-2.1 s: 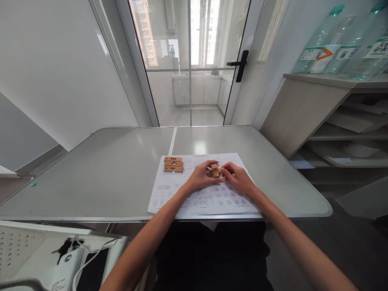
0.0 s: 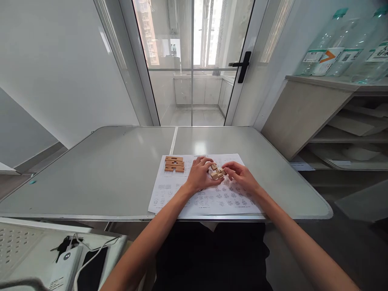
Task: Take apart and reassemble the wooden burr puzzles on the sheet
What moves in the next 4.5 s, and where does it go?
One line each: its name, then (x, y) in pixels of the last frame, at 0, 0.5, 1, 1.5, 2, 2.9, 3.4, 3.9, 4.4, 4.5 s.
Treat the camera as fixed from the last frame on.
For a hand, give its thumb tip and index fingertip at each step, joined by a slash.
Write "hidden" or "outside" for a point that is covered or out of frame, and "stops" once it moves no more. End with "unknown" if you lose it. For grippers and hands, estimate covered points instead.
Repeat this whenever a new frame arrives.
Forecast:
small pale wooden burr piece: (221, 174) (223, 166) (218, 166) (213, 169) (211, 170) (195, 158) stops
pale wooden burr pieces: (214, 171) (213, 170) (209, 169) (210, 166) (209, 168) (188, 166) stops
left hand: (222, 180)/(219, 168) (219, 178)/(214, 164) (217, 175)/(210, 162) (215, 174)/(212, 161) (216, 174)/(212, 164) (208, 169)/(215, 167) (214, 178)/(219, 176) stops
right hand: (225, 169)/(222, 169) (232, 162)/(229, 161) (224, 168)/(225, 167) (222, 174)/(220, 170) (223, 175)/(219, 172) stops

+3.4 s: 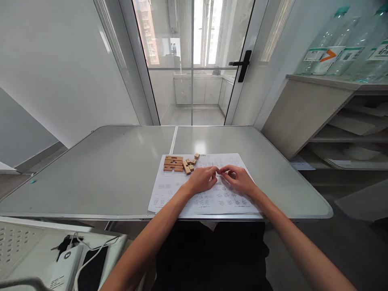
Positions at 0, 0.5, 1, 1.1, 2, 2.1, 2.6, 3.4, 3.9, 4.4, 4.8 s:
left hand: (214, 178)/(219, 175) (214, 177)/(219, 176) (214, 177)/(219, 176) (214, 177)/(219, 176) (214, 177)/(219, 176) (214, 177)/(219, 176) (214, 177)/(219, 176) (214, 177)/(219, 176) (183, 160)/(185, 156) (177, 169)/(175, 157) (175, 172)/(170, 161)

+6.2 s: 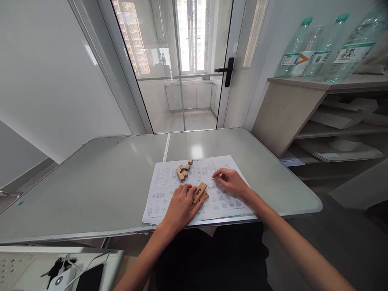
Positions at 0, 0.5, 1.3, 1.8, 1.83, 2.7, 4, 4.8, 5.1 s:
flat brown wooden slat with closed slot: (199, 192) (202, 191) (196, 190) (188, 187) (187, 187) (181, 189) stops
flat brown notched wooden slat: (203, 198) (205, 197) (200, 202) (200, 202) (200, 202) (198, 205) (186, 193) stops
left hand: (202, 201)/(200, 191) (202, 198)/(201, 190) (194, 190)/(193, 191) (181, 188)/(180, 188) (180, 188)/(178, 187) (176, 188)/(181, 185) (177, 195)/(179, 183) stops
right hand: (216, 178)/(214, 180) (216, 178)/(214, 180) (217, 178)/(214, 180) (216, 178)/(214, 180) (216, 178)/(214, 179) (204, 208)/(206, 202) (193, 193)/(191, 202) (195, 194)/(192, 203) (191, 199)/(188, 209)

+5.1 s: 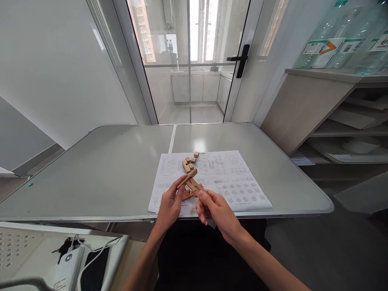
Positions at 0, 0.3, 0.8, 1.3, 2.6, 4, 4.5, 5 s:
flat brown wooden slat with closed slot: (188, 177) (189, 179) (191, 181) (191, 181) (198, 191) (197, 186) (199, 187) (200, 189)
left hand: (184, 186)/(187, 175) (184, 186)/(188, 176) (188, 189)/(192, 178) (188, 189)/(192, 178) (193, 195)/(195, 191) (190, 192)/(192, 187) (192, 194)/(194, 189) (193, 197)/(196, 192)
right hand: (199, 190)/(194, 200) (200, 190)/(199, 201) (198, 190)/(198, 201) (196, 193)/(196, 203) (197, 196)/(192, 200) (194, 194)/(194, 204) (202, 189)/(197, 204) (202, 190)/(200, 207)

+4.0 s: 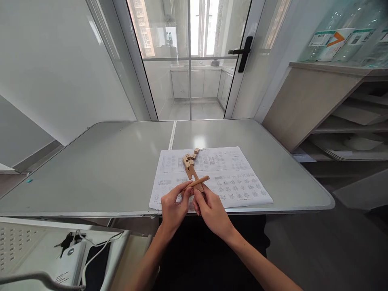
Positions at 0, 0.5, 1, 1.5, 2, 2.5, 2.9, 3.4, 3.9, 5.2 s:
flat brown wooden slat with closed slot: (197, 183) (199, 184) (200, 186) (199, 186) (199, 187) (198, 193) (194, 192) (187, 187) (189, 188) (180, 181)
flat brown notched wooden slat: (195, 176) (195, 179) (195, 180) (195, 180) (195, 180) (194, 182) (184, 183) (182, 184) (183, 184) (192, 184)
flat brown notched wooden slat: (188, 191) (188, 191) (188, 191) (188, 191) (188, 191) (188, 191) (188, 191) (188, 191) (197, 186) (201, 186)
left hand: (189, 189)/(192, 183) (192, 190)/(194, 185) (193, 193)/(196, 188) (192, 192)/(195, 188) (191, 193)/(194, 188) (176, 196)/(189, 178) (183, 188)/(193, 189) (177, 180)/(184, 185) (181, 179)/(185, 188) (184, 184)/(186, 183)
right hand: (194, 190)/(194, 200) (202, 185)/(197, 200) (202, 187)/(200, 203) (202, 188)/(198, 203) (203, 188)/(197, 202) (204, 195)/(203, 208) (195, 193)/(198, 207) (199, 190)/(199, 198) (200, 193)/(195, 185) (203, 189)/(197, 193)

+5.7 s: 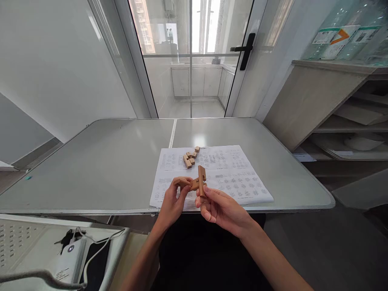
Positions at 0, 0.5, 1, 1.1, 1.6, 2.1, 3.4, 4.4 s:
flat brown wooden slat with closed slot: (181, 182) (181, 182) (181, 182) (181, 182) (181, 183) (181, 183) (180, 190) (187, 188)
flat brown notched wooden slat: (202, 182) (202, 184) (201, 184) (201, 184) (202, 184) (201, 186) (192, 196) (198, 195)
left hand: (188, 185)/(188, 188) (188, 187)/(189, 187) (188, 186)/(189, 186) (187, 186)/(188, 187) (187, 187)/(188, 187) (187, 187)/(188, 187) (167, 179)/(191, 177) (171, 177)/(193, 176)
right hand: (205, 185)/(197, 196) (205, 188)/(199, 200) (205, 188)/(200, 201) (204, 189)/(198, 202) (204, 191)/(197, 204) (203, 192)/(196, 206) (182, 197)/(181, 213) (188, 198)/(183, 212)

